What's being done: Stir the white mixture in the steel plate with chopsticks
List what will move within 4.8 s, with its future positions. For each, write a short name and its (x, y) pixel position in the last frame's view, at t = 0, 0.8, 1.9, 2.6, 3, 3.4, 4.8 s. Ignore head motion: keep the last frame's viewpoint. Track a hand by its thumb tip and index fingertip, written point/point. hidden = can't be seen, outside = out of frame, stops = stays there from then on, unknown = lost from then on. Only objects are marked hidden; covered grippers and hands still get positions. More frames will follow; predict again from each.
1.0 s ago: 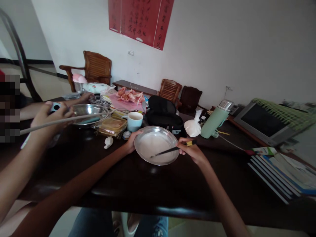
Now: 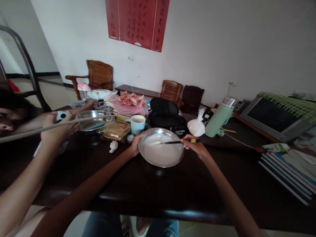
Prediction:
black chopsticks with gold bands: (179, 142) (178, 143) (189, 148) (176, 148) (175, 151) (185, 153) (174, 147)
right hand: (179, 141)/(184, 145) (177, 140)/(182, 145) (183, 144)/(190, 149) (175, 146)/(180, 149) (176, 147)/(180, 151) (183, 152)/(188, 153) (177, 144)/(180, 147)

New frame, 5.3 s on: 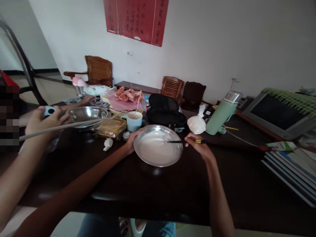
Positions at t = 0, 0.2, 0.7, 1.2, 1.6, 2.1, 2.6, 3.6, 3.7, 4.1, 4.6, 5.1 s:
black chopsticks with gold bands: (185, 142) (185, 151) (172, 147) (175, 142) (174, 143) (184, 141) (186, 146) (176, 143) (185, 144) (187, 146) (177, 150) (175, 145)
right hand: (183, 139)/(186, 144) (182, 144)/(185, 149) (174, 144)/(177, 147) (176, 139)/(178, 144) (176, 139)/(178, 144) (182, 138)/(184, 143) (181, 142)/(184, 147) (176, 142)/(178, 145) (179, 141)/(182, 146) (181, 141)/(183, 147) (177, 144)/(179, 150) (176, 142)/(178, 146)

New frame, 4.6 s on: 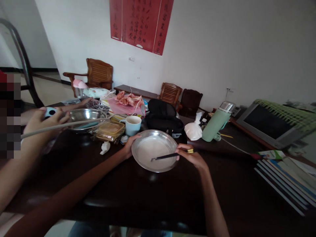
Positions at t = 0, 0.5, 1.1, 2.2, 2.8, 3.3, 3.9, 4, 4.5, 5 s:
black chopsticks with gold bands: (174, 155) (172, 149) (183, 152) (184, 149) (173, 155) (181, 150) (173, 156) (175, 149) (186, 150) (180, 155)
right hand: (174, 149)/(176, 155) (174, 146)/(175, 151) (179, 147)/(180, 152) (181, 145)/(182, 151) (176, 149)/(176, 154) (179, 146)/(180, 153) (175, 151)/(175, 155) (177, 147)/(178, 152) (181, 146)/(182, 152) (178, 150)/(178, 154)

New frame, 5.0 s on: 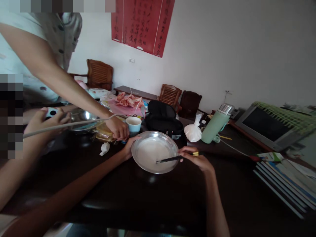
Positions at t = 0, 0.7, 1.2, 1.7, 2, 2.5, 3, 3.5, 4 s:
black chopsticks with gold bands: (180, 157) (185, 156) (169, 155) (183, 150) (176, 150) (186, 155) (170, 156) (175, 150) (186, 151)

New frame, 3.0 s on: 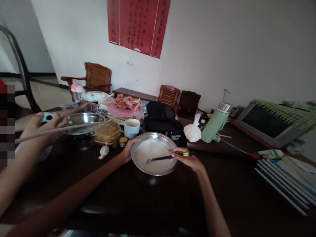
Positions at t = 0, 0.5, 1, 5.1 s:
black chopsticks with gold bands: (170, 157) (175, 151) (187, 151) (178, 151)
right hand: (173, 153)/(175, 157) (174, 149)/(176, 153) (181, 147)/(183, 154) (176, 148)/(176, 152)

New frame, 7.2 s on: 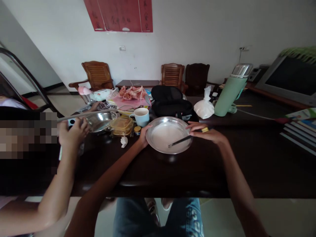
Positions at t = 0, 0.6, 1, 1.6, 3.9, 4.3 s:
black chopsticks with gold bands: (191, 136) (181, 132) (184, 134) (183, 130) (189, 136) (198, 129)
right hand: (189, 134)/(189, 135) (183, 131)/(183, 132) (184, 132)/(185, 133) (183, 129)/(184, 131) (188, 131)/(189, 134) (194, 124)/(196, 128)

